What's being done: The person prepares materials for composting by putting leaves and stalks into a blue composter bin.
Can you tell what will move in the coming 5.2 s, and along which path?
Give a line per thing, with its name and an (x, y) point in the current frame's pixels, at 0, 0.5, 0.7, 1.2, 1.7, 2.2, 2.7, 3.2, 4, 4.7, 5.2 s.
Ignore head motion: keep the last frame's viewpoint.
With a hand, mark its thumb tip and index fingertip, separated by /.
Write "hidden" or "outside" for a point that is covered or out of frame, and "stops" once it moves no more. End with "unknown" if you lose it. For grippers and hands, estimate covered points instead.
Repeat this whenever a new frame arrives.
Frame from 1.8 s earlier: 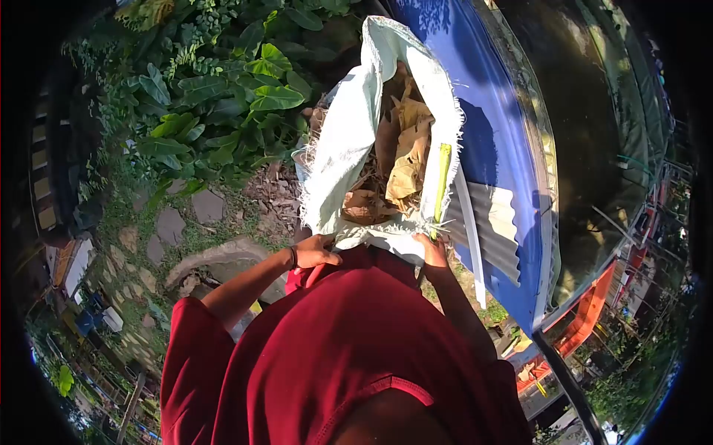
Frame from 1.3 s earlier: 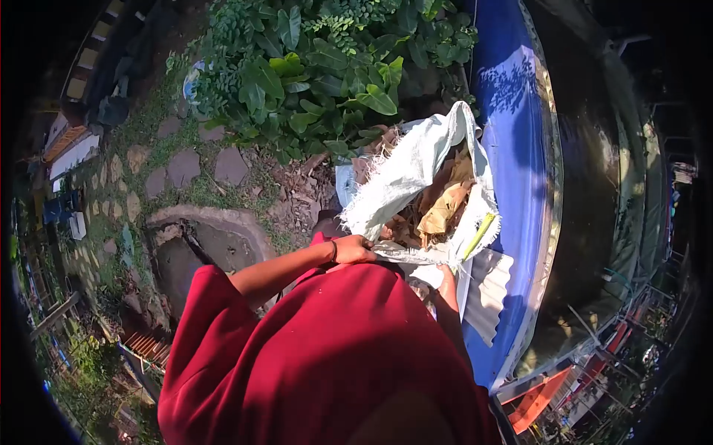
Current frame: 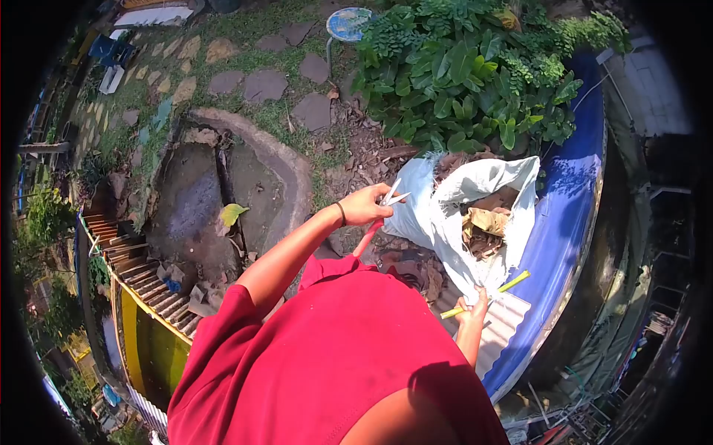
light blue sack of dry leaves: (462, 217) (438, 204) (436, 205) (454, 182) (441, 155) (393, 97) (339, 54) (294, 13) (237, 10) outside outside
red-handled pruning shears: (381, 211) (222, 285) (221, 271) (249, 95) (263, 59) (226, 51) (218, 13) outside (171, 2) outside outside
green plant stalk: (488, 295) (475, 270) (465, 269) (470, 277) (428, 241) (355, 139) (299, 78) (275, 19) (220, 19) (221, 2) (211, 10)
left hand: (389, 212)/(400, 200) (224, 275)/(223, 285) (227, 259)/(226, 270) (259, 90)/(255, 99) (273, 59)/(264, 65) (234, 46)/(235, 53) (225, 9)/(223, 15) outside outside/(173, 3) outside outside
right hand: (479, 285)/(476, 292) (463, 257)/(459, 263) (457, 257)/(452, 261) (483, 260)/(476, 267) (450, 243)/(440, 249) (378, 138)/(369, 138) (318, 74)/(313, 69) (285, 19)/(282, 14) (229, 16)/(226, 16) outside (220, 9)/(220, 7)

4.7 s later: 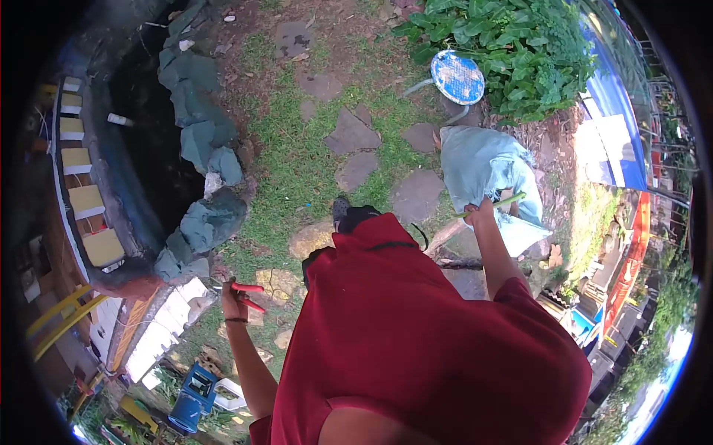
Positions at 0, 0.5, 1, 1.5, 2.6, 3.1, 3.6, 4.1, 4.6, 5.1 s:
light blue sack of dry leaves: (490, 176) (483, 171) (506, 182) (528, 200) (544, 185) (542, 193) (524, 212) (481, 232) (465, 259) (450, 285)
red-handled pruning shears: (238, 293) (306, 188) (399, 169) (488, 180) (513, 192) (500, 186) (494, 181) (458, 194) (441, 224) (434, 259)
green plant stalk: (494, 205) (492, 222) (492, 228) (501, 235) (526, 203) (514, 199) (500, 230) (251, 292) (249, 333) (249, 340)
left hand: (227, 279)/(234, 277) (313, 172)/(315, 179) (426, 163)/(411, 178) (510, 183)/(484, 171) (521, 197)/(515, 207) (505, 189)/(502, 197) (499, 190)/(491, 196) (463, 209)/(454, 209) (449, 237)/(438, 233) (432, 278)/(423, 269)
right hand: (483, 190)/(477, 193) (478, 210)/(474, 210) (472, 220)/(467, 224) (488, 229)/(484, 230) (519, 194)/(513, 195) (505, 192)/(496, 198) (473, 231)/(474, 231) (244, 274)/(247, 270) (237, 315)/(238, 310) (236, 329)/(238, 323)

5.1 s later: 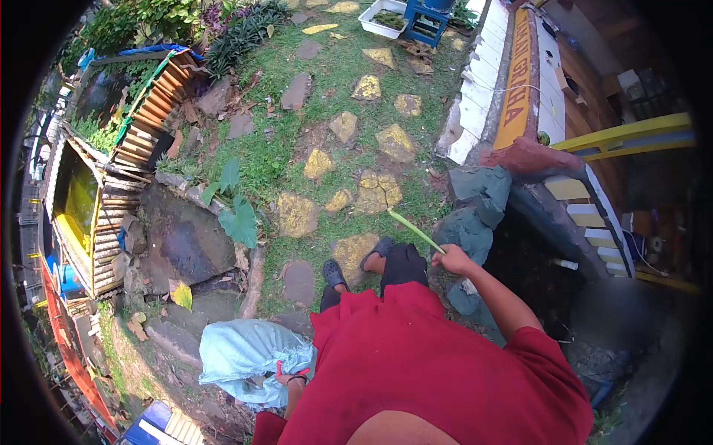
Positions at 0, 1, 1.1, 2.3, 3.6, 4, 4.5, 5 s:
light blue sack of dry leaves: (254, 359) (286, 215) (283, 201) (358, 70) (409, 21) (415, 10) outside (439, 3)
red-handled pruning shears: (285, 375) hidden hidden hidden (439, 12) outside outside outside
green plant stalk: (420, 235) (476, 95) (477, 95) (497, 5) outside outside outside outside
left hand: (274, 361)/(281, 354) (311, 169)/(316, 173) (307, 159)/(312, 164) (385, 34)/(384, 43) (424, 1)/(422, 9) outside outside outside
right hand: (439, 256)/(437, 259) (486, 110)/(485, 113) (482, 111)/(481, 114) (497, 9)/(495, 12) outside outside outside outside

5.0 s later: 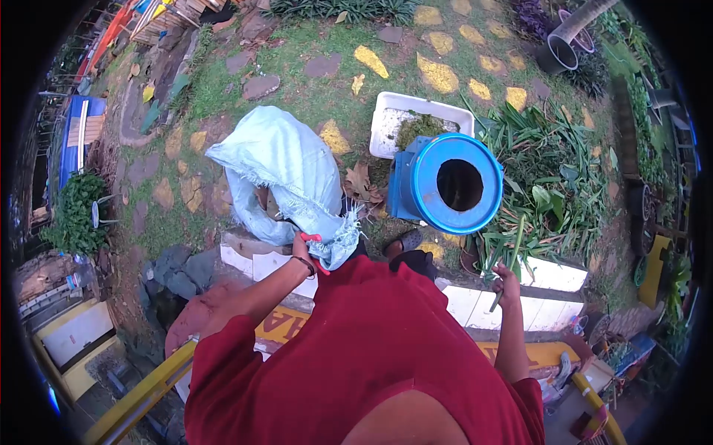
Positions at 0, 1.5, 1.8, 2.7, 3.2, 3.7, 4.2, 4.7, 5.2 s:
light blue sack of dry leaves: (281, 178) (328, 182) stops
red-handled pruning shears: (311, 241) (302, 264) (332, 263) (317, 279) (312, 276) (323, 269) (371, 250) (458, 265) (456, 281)
green plant stalk: (513, 258) (527, 223) (522, 274) (528, 259) (554, 255) (521, 295) (518, 334) (547, 351) (547, 351)
left hand: (309, 227)/(324, 226) (305, 250)/(314, 263) (347, 257)/(344, 266) (331, 269)/(327, 282) (325, 271)/(321, 283) (336, 264)/(334, 274) (382, 240)/(375, 248) (489, 273)/(483, 277) (488, 290)/(486, 286)
right hand: (502, 268)/(499, 262) (517, 232)/(511, 228) (513, 275)/(509, 271) (523, 260)/(520, 260) (547, 256)/(543, 254) (517, 291)/(514, 293) (510, 327)/(514, 336) (467, 299)/(481, 281) (463, 300)/(475, 292)

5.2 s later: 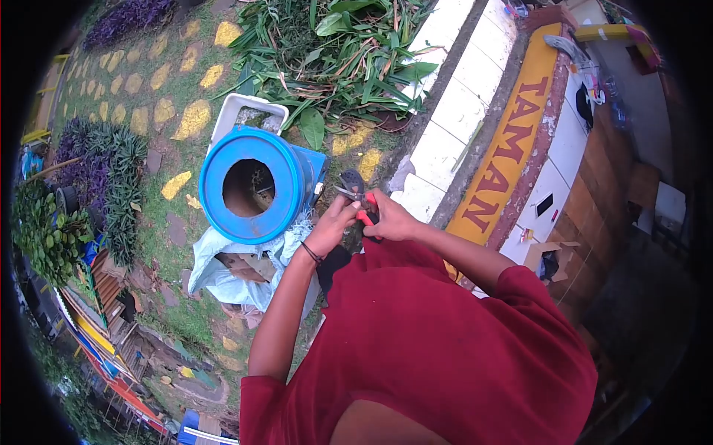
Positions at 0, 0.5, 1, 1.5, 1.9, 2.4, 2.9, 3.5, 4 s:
red-handled pruning shears: (361, 202) (444, 169) (450, 166) hidden hidden hidden hidden (462, 194) (462, 194)
left hand: (352, 202)/(357, 192) (345, 252)/(348, 253) (343, 266)/(342, 267) (320, 282)/(323, 279) (340, 333)/(345, 327) (338, 353)/(343, 346) (391, 338)/(391, 330) (446, 302)/(442, 295) (478, 276)/(472, 272)
right hand: (366, 228)/(370, 198) (432, 172)/(438, 177) (436, 167)/(462, 167) (331, 216)/(334, 201) (285, 278)/(296, 261) (261, 303)/(270, 289) (271, 313)/(276, 295) (333, 302)/(337, 284) (356, 377)/(354, 364)

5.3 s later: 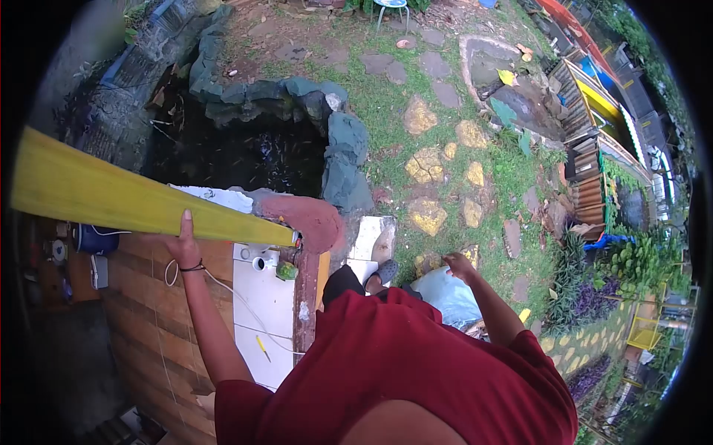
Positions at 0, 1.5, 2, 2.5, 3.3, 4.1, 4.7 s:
round blue stool: (391, 3) (391, 3) (391, 3) (391, 3) (391, 3) (390, 1) outside
left hand: (185, 211)/(156, 206) (388, 128)/(392, 127) (369, 40)/(370, 44) (369, 18)/(368, 22) outside/(361, 1) outside/(345, 3) outside
right hand: (442, 255)/(445, 257) (492, 121)/(497, 127) (454, 44)/(457, 49) (443, 28)/(447, 33) outside/(404, 3) outside outside

